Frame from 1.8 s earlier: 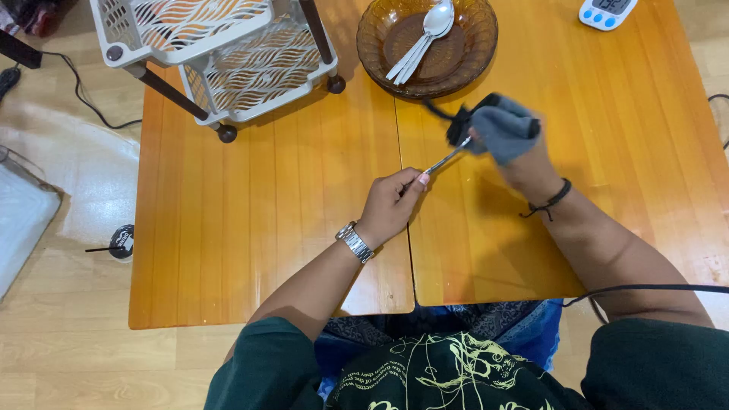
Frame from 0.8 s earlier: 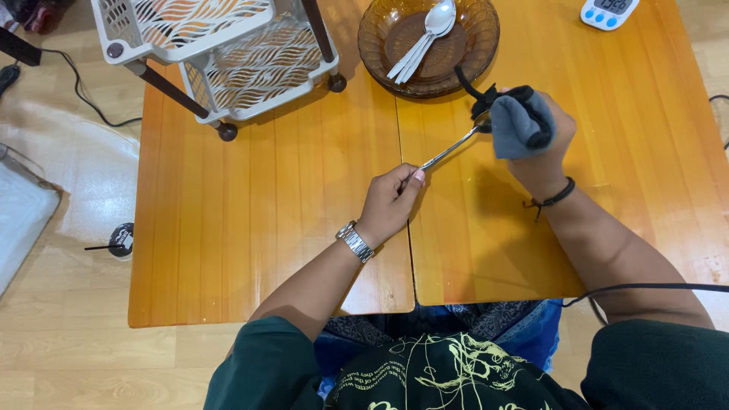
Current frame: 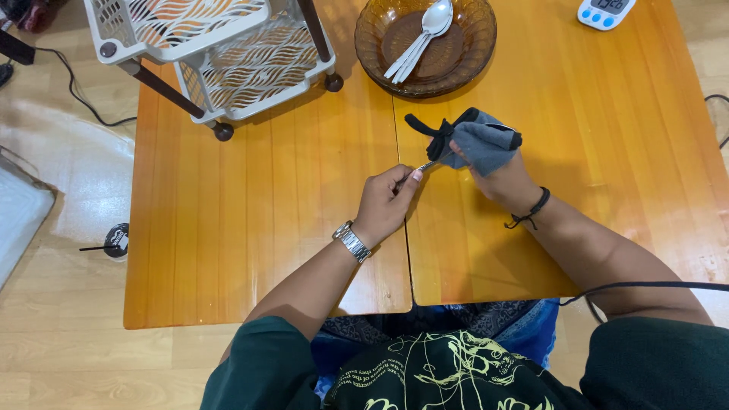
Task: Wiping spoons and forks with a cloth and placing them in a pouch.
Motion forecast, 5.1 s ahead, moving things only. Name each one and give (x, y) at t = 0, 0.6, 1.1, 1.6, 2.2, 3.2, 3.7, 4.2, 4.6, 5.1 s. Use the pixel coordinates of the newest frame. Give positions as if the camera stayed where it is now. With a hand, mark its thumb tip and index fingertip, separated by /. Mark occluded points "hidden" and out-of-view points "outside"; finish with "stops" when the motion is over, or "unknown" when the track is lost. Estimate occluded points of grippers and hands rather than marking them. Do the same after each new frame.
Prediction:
metal spoon: (451, 151) (456, 149) (459, 142) (457, 146) (454, 150) (458, 146) (457, 148) (453, 153) (454, 147) (460, 137)
gray cloth with black trim: (478, 141) (461, 153) (511, 118) (501, 120) (482, 134) (496, 122) (489, 124) (464, 148) (481, 130) (518, 113)
left hand: (419, 174)/(418, 184) (427, 179)/(421, 196) (429, 179)/(422, 198) (430, 185)/(425, 201) (432, 181)/(424, 200) (433, 183)/(428, 197) (433, 183)/(430, 196) (431, 184)/(419, 204) (431, 180)/(421, 199) (417, 172)/(416, 189)
right hand: (454, 147)/(454, 140) (440, 160)/(439, 151) (490, 109)/(496, 97) (476, 115)/(477, 118) (459, 137)/(464, 126) (495, 107)/(481, 99) (468, 129)/(471, 99) (448, 147)/(441, 133) (471, 122)/(472, 114) (499, 99)/(514, 82)

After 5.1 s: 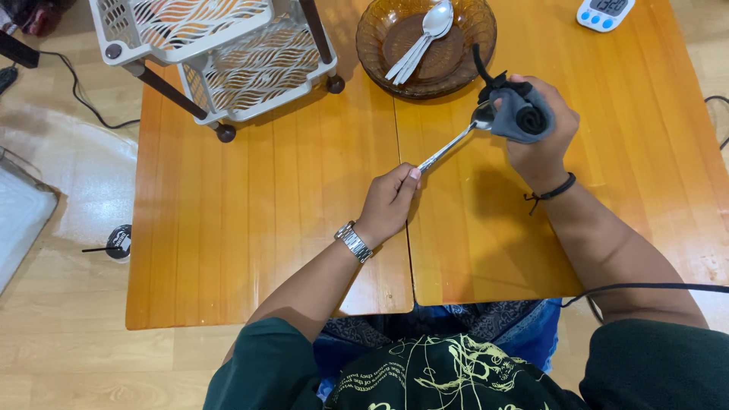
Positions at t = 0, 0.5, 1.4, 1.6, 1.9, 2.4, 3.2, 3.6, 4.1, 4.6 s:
metal spoon: (460, 137) (454, 147) (457, 151) (457, 151) (456, 151) (457, 150) (457, 145) (456, 145) (452, 151) (453, 154)
gray cloth with black trim: (518, 113) (482, 132) (457, 157) (457, 156) (456, 156) (457, 155) (496, 118) (485, 127) (474, 136) (451, 163)
right hand: (499, 99)/(514, 82) (466, 128)/(462, 124) (435, 159)/(435, 149) (435, 160)/(434, 148) (435, 160)/(435, 147) (436, 158)/(437, 149) (484, 110)/(481, 107) (472, 117)/(466, 111) (461, 130)/(451, 131) (431, 164)/(430, 158)

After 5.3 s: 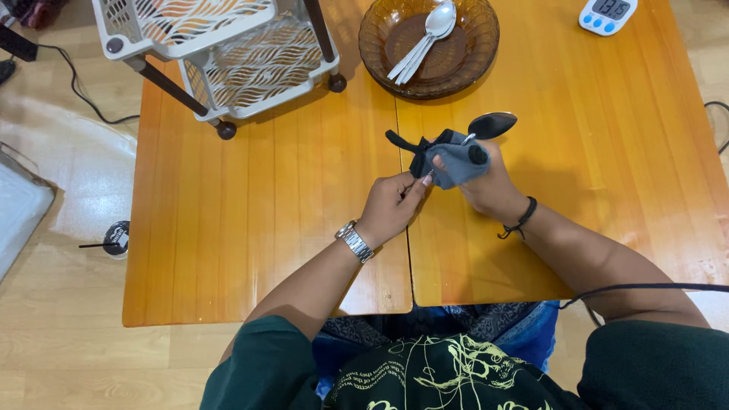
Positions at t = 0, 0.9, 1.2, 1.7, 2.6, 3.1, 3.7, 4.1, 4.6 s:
gray cloth with black trim: (454, 159) (511, 120) (510, 123) (508, 125) (508, 128) (507, 128) (494, 128) (477, 144) (463, 158)
right hand: (435, 159)/(435, 158) (491, 109)/(506, 93) (489, 112)/(502, 95) (487, 113)/(502, 95) (488, 115)/(503, 96) (487, 114)/(504, 96) (474, 118)/(468, 124) (458, 137)/(455, 134) (441, 156)/(440, 148)

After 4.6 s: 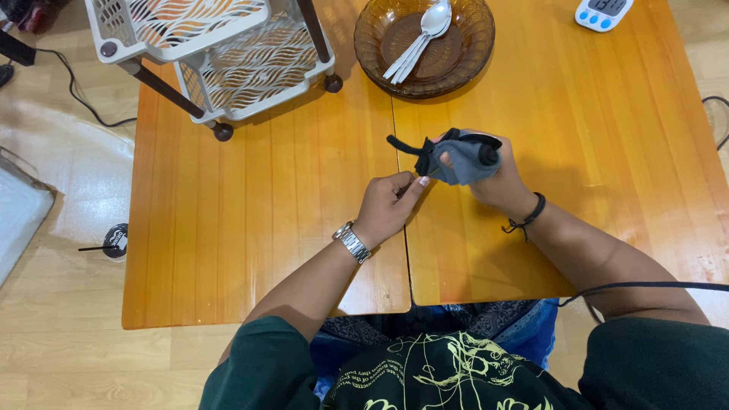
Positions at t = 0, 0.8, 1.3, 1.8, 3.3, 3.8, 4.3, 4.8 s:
metal spoon: (448, 159) (453, 145) (453, 148) (453, 150) (447, 159) (454, 143) (453, 148) (454, 152)
gray cloth with black trim: (462, 157) (491, 121) (493, 125) (481, 134) (444, 170) (487, 130) (498, 145) (483, 136)
right hand: (440, 156)/(439, 147) (482, 113)/(481, 99) (473, 119)/(470, 114) (461, 129)/(457, 126) (427, 173)/(422, 154) (468, 124)/(466, 119) (481, 133)/(494, 110) (457, 138)/(460, 136)

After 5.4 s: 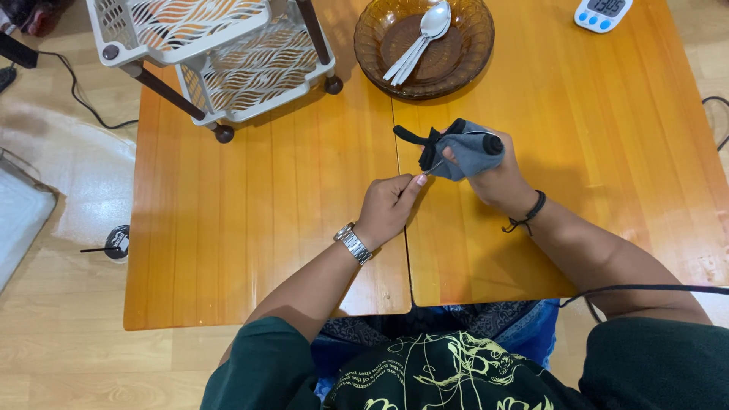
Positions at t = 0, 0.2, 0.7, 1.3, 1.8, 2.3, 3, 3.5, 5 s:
metal spoon: (447, 157) (446, 157) (454, 185) (452, 200) (453, 192) (444, 177) (435, 172) (448, 205) (460, 193)
gray cloth with black trim: (464, 151) (460, 156) (452, 176) (457, 196) (463, 186) (467, 165) (446, 156) hidden (474, 173)
left hand: (424, 178)/(415, 201) (424, 178)/(411, 203) (438, 196)/(420, 157) (433, 212)/(448, 203) (429, 206)/(445, 198) (420, 188)/(427, 184) (424, 189)/(432, 177) (435, 211)/(452, 198) (438, 216)/(445, 210)
right hand: (445, 149)/(443, 145) (440, 156)/(438, 146) (443, 174)/(437, 146) (456, 184)/(453, 179) (453, 177)/(459, 170) (457, 152)/(474, 155) (431, 164)/(442, 112) (424, 224)/(445, 199) (457, 160)/(481, 165)

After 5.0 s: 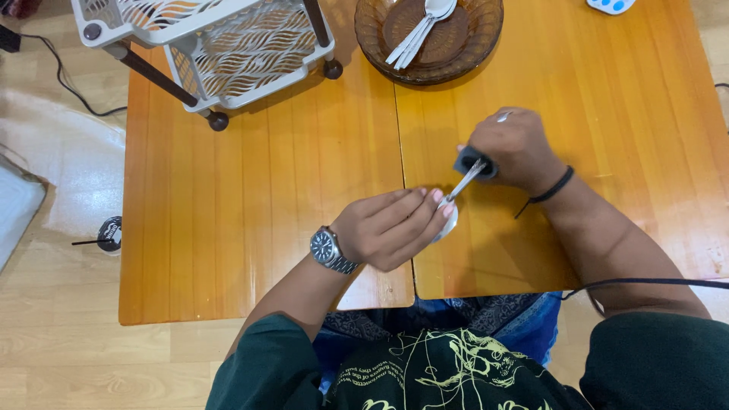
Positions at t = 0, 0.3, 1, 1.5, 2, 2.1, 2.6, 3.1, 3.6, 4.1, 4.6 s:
metal spoon: (462, 184) (427, 157) (452, 193) (457, 198) (459, 186) (458, 180) (460, 170) (457, 169) (419, 140) (406, 161) (377, 174)
gray cloth with black trim: (476, 164) (502, 137) (479, 145) (460, 200) (463, 183) (465, 178) (468, 167) (475, 162) (508, 131) (522, 114) (474, 139)
left hand: (440, 209)/(447, 202) (411, 185)/(412, 177) (440, 196)/(448, 178) (438, 206)/(454, 200) (435, 198)/(447, 189) (433, 193)/(445, 184) (431, 190)/(444, 177) (424, 188)/(439, 174) (391, 163)/(394, 148) (379, 155)/(376, 148) (374, 146)/(369, 142)
right hand: (458, 151)/(483, 156) (473, 136)/(493, 107) (448, 181)/(444, 182) (432, 209)/(419, 182) (447, 181)/(459, 175) (442, 169)/(466, 170) (448, 156)/(473, 157) (455, 151)/(480, 154) (484, 122)/(501, 122) (492, 116)/(507, 89) (487, 125)/(463, 101)

